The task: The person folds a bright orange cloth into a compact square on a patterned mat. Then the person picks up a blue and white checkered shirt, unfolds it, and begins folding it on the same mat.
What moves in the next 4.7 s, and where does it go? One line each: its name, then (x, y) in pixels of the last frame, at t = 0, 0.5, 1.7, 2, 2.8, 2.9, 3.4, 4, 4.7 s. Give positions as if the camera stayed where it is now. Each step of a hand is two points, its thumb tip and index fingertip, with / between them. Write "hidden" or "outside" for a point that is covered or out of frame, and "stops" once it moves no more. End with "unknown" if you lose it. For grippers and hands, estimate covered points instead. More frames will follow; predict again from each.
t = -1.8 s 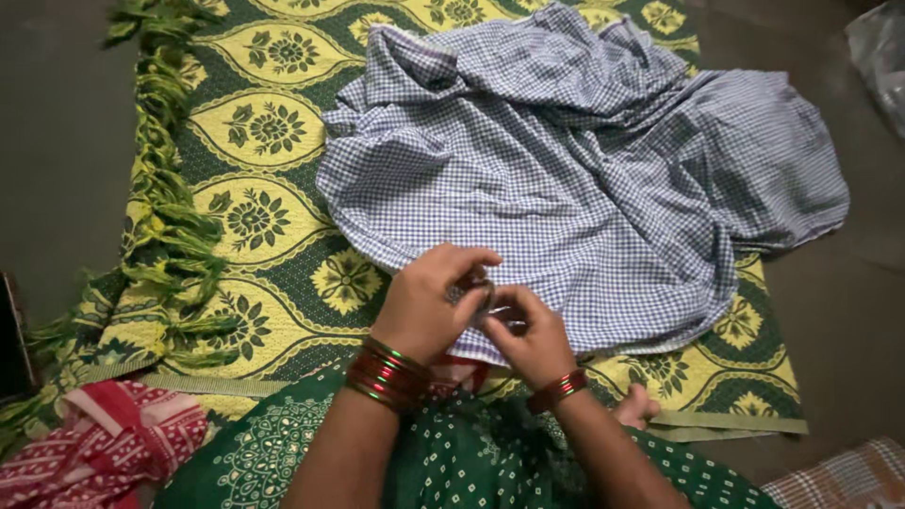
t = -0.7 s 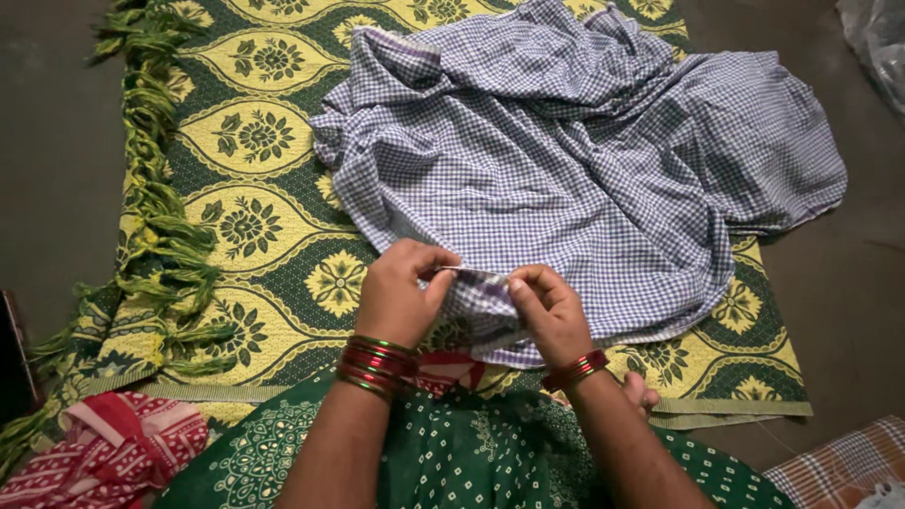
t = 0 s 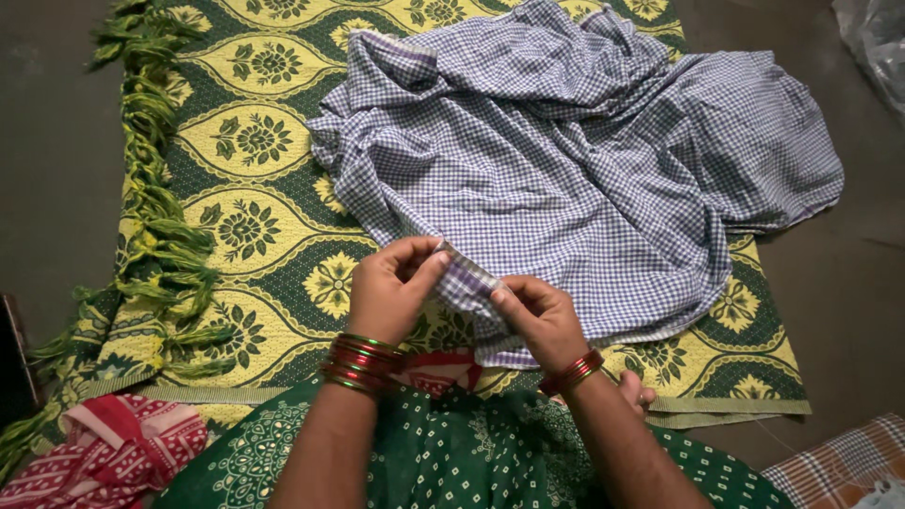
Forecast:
left hand: (443, 258)/(443, 247) (441, 255)/(442, 245) (367, 221)/(365, 213) (352, 218)/(351, 209) (345, 224)/(344, 211) (390, 237)/(390, 222) (481, 303)/(486, 272) (471, 309)/(461, 293) (437, 274)/(427, 265)
right hand: (500, 297)/(491, 291) (500, 297)/(492, 291) (489, 313)/(488, 304) (492, 306)/(491, 302) (496, 299)/(497, 299) (496, 298)/(496, 298) (484, 308)/(478, 300) stops

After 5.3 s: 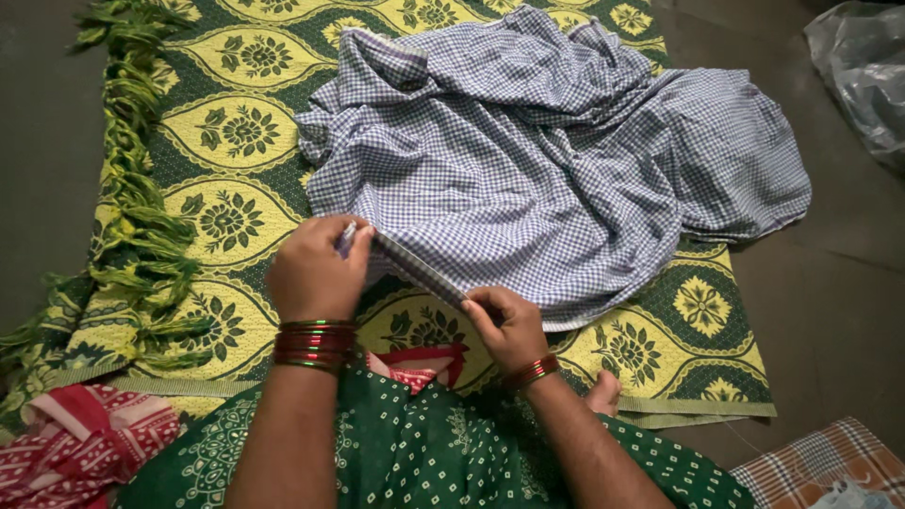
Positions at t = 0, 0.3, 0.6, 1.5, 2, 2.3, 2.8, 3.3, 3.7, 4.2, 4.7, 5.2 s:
blue and white checkered shirt: (529, 170) (532, 170) (532, 172) (537, 185) (566, 180) (578, 172) (548, 162) (533, 162) (532, 163) (530, 163) (527, 157) (524, 155)
left hand: (368, 231)/(359, 228) (349, 217)/(342, 215) (342, 215)/(334, 212) (309, 220)/(302, 225) (325, 230)/(328, 232) (342, 229)/(344, 227) (331, 222)/(333, 221) (422, 244)/(419, 245) (492, 311)/(491, 274) (457, 283)/(454, 272) (444, 253)/(444, 243) (424, 241)/(429, 230)
right hand: (467, 306)/(469, 300) (468, 304)/(470, 297) (470, 303)/(474, 297) (500, 315)/(506, 305) (548, 299)/(552, 293) (539, 293)/(544, 290) (537, 284)/(541, 281) (532, 285)/(534, 283) (494, 300)/(495, 294) (489, 306)/(489, 292) (499, 292)/(502, 282) (501, 290)/(505, 281)

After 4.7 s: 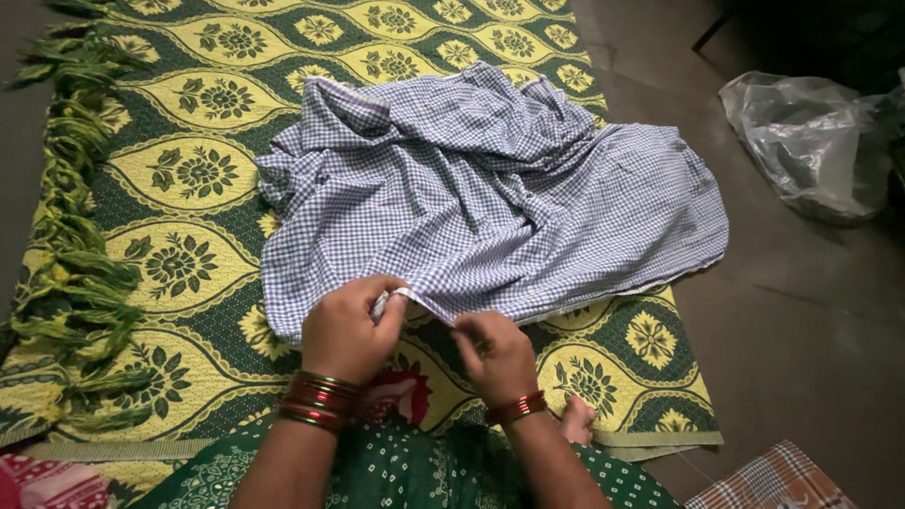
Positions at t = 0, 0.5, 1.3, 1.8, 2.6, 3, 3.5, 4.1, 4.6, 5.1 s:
blue and white checkered shirt: (484, 201) (481, 199) (478, 197) (475, 198) (474, 198) (473, 199) (467, 197) (464, 199) (462, 202) (455, 205)
left hand: (401, 294)/(402, 284) (381, 282)/(387, 271) (326, 259)/(330, 250) (316, 259)/(320, 249) (274, 254)/(276, 241) (270, 254)/(274, 243) (271, 255)/(282, 247) (291, 259)/(300, 255) (360, 271)/(360, 272) (435, 348)/(434, 317)
right hand: (457, 332)/(460, 322) (460, 329)/(463, 320) (449, 335)/(453, 328) (448, 334)/(457, 331) (457, 331)/(459, 323) (458, 330)/(459, 321) (461, 324)/(463, 316) (488, 302)/(484, 309) (494, 300)/(492, 304) (437, 330)/(438, 324)

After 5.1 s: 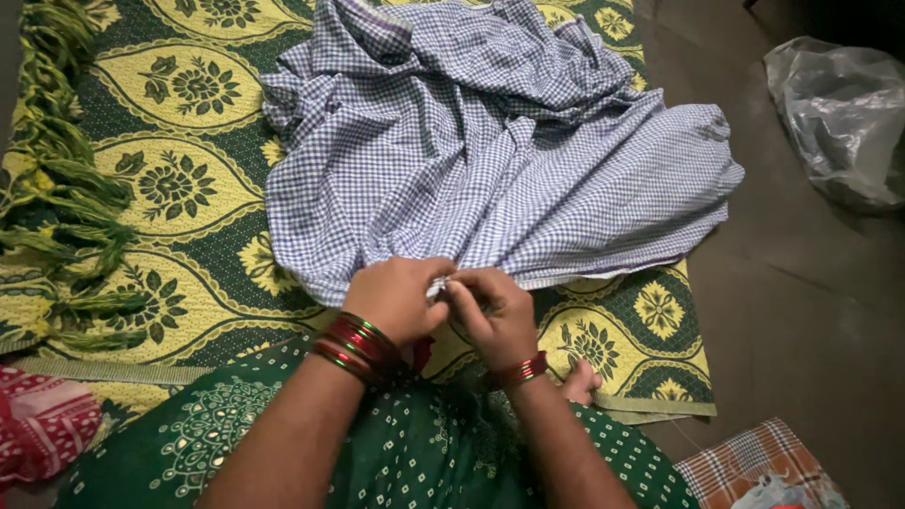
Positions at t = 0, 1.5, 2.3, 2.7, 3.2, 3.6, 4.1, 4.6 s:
left hand: (450, 303)/(450, 271) (429, 259)/(412, 238) (422, 248)/(407, 233) (416, 238)/(402, 224) (394, 213)/(378, 211) (364, 198)/(348, 199) (368, 201)/(354, 201) (371, 205)/(354, 204)
right hand: (455, 286)/(456, 280) (478, 278)/(480, 267) (500, 270)/(496, 254) (519, 265)/(516, 249) (503, 274)/(503, 263) (476, 278)/(481, 266) (472, 288)/(460, 262) (472, 283)/(469, 274)

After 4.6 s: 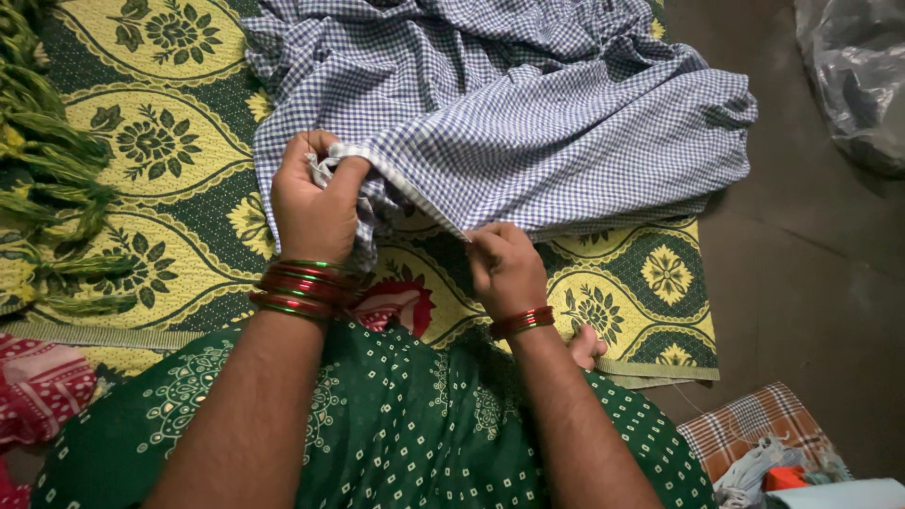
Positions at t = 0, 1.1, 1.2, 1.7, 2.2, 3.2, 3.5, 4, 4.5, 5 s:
blue and white checkered shirt: (489, 107) (493, 109) (492, 108) (490, 107) (485, 109) (465, 111) (471, 115) (461, 102) (421, 82) (388, 99)
left hand: (363, 159)/(343, 158) (353, 160)/(332, 161) (355, 161)/(333, 161) (343, 151)/(320, 155) (336, 153)/(315, 156) (458, 268)/(467, 221) (442, 248)/(434, 233) (213, 135)/(239, 141) (143, 114)/(171, 108) outside
right hand: (473, 245)/(470, 235) (468, 265)/(476, 261) (475, 267)/(481, 260) (491, 256)/(495, 247) (500, 237)/(508, 238) (461, 240)/(465, 234) (461, 243)/(466, 235) (491, 246)/(517, 226) (515, 233)/(568, 210) (525, 237)/(587, 213)

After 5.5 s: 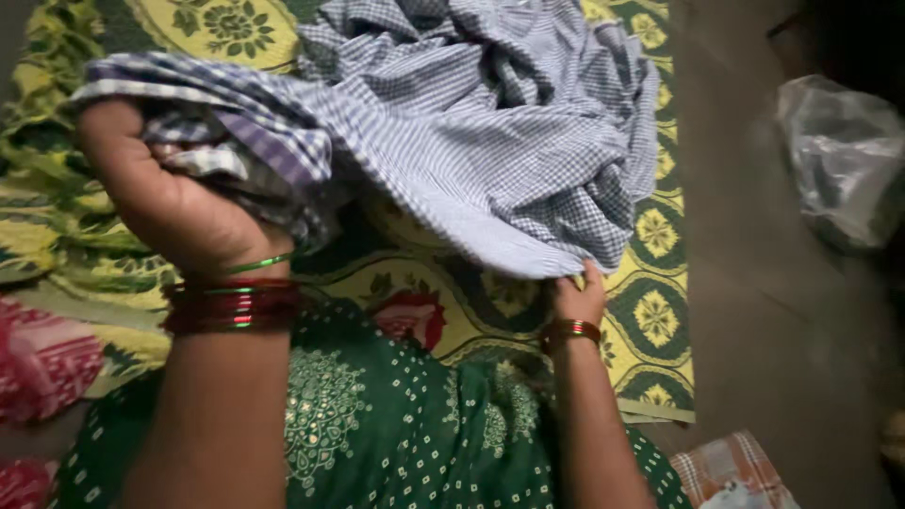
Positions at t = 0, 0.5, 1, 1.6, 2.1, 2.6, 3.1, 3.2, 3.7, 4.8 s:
blue and white checkered shirt: (460, 134) (443, 121) (442, 136) (547, 148) (552, 148) (530, 141) (524, 136) (527, 140) (539, 141) (529, 147)
left hand: (119, 105)/(162, 107) (195, 125)/(232, 126) (244, 127)/(259, 137) (480, 264)/(471, 279) (437, 219)/(423, 224) (398, 149)/(396, 138) (330, 107)/(328, 95) (333, 109)/(331, 98) (340, 111)/(339, 102) (406, 153)/(408, 144)
right hand: (562, 274)/(582, 259) (619, 119)/(599, 57) (470, 341)/(453, 327) (490, 290)/(495, 257) (570, 277)/(569, 262) (651, 264)/(647, 254) (616, 307)/(604, 288) (585, 292)/(580, 273) (412, 338)/(409, 284) (428, 319)/(442, 307)

